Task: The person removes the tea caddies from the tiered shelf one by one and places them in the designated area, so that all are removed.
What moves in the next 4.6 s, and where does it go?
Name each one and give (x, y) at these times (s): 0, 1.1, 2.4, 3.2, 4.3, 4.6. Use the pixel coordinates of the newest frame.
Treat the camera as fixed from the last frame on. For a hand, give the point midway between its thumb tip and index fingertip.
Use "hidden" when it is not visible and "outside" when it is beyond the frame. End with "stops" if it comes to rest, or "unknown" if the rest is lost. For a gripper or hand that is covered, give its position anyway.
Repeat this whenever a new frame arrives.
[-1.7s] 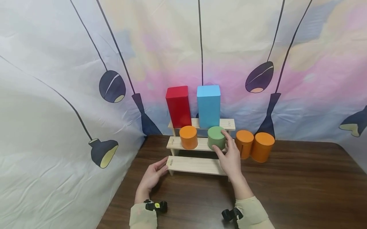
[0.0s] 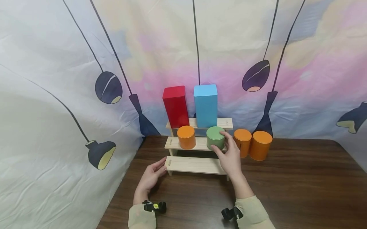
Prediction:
green round tea tin: (216, 137) (221, 140) (263, 142) (293, 140) (282, 152) (281, 153)
right hand: (212, 139) (217, 139) (261, 140) (292, 137) (281, 149) (281, 150)

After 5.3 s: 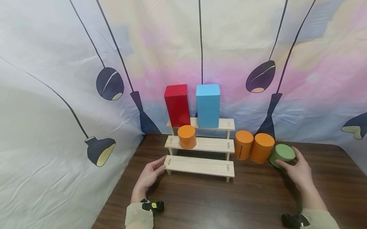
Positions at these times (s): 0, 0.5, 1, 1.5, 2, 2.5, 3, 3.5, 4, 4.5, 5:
right hand: (283, 153) (283, 152) (284, 152) (286, 152) (286, 152) (286, 152) (287, 151) (288, 151) (291, 145) (284, 141) (263, 141)

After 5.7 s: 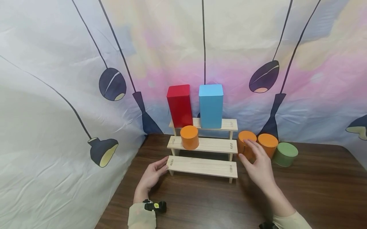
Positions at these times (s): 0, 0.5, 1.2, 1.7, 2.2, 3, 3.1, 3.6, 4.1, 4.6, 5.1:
orange round tea tin: (190, 137) (190, 137) (190, 137) (190, 137) (190, 137) (190, 137) (189, 138) (189, 137) (190, 138) (192, 140) (212, 143)
right hand: (238, 148) (211, 145) (189, 139) (187, 137) (184, 136) (184, 138) (184, 139) (184, 139) (184, 140) (186, 141) (209, 144)

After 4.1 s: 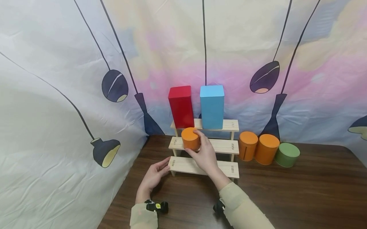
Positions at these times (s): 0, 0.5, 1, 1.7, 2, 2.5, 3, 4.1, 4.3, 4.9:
orange round tea tin: (191, 139) (193, 141) (214, 144) (261, 138) (283, 135) (309, 140) (319, 146) (314, 153) (313, 155) (310, 156)
right hand: (186, 140) (188, 142) (210, 145) (260, 140) (283, 138) (308, 141) (318, 147) (314, 153) (313, 154) (310, 156)

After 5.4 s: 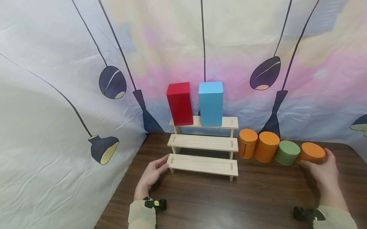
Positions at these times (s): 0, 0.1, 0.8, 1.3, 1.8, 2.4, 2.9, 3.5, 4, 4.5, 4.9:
right hand: (313, 155) (312, 154) (313, 148) (315, 146) (317, 144) (302, 138) (251, 128) (208, 109) (208, 107) (208, 107) (213, 110)

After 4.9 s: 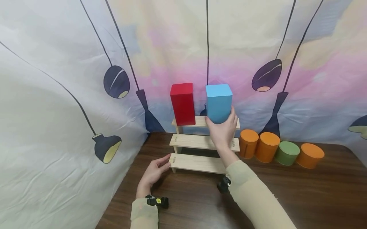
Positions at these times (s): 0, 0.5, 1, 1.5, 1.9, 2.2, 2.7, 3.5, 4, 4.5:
light blue rectangular tea tin: (218, 105) (240, 115) (267, 142) (267, 153) (268, 156) (266, 158) stops
right hand: (215, 110) (236, 121) (260, 149) (263, 159) (264, 163) (262, 165) (261, 167) (261, 164) (262, 163) (267, 160)

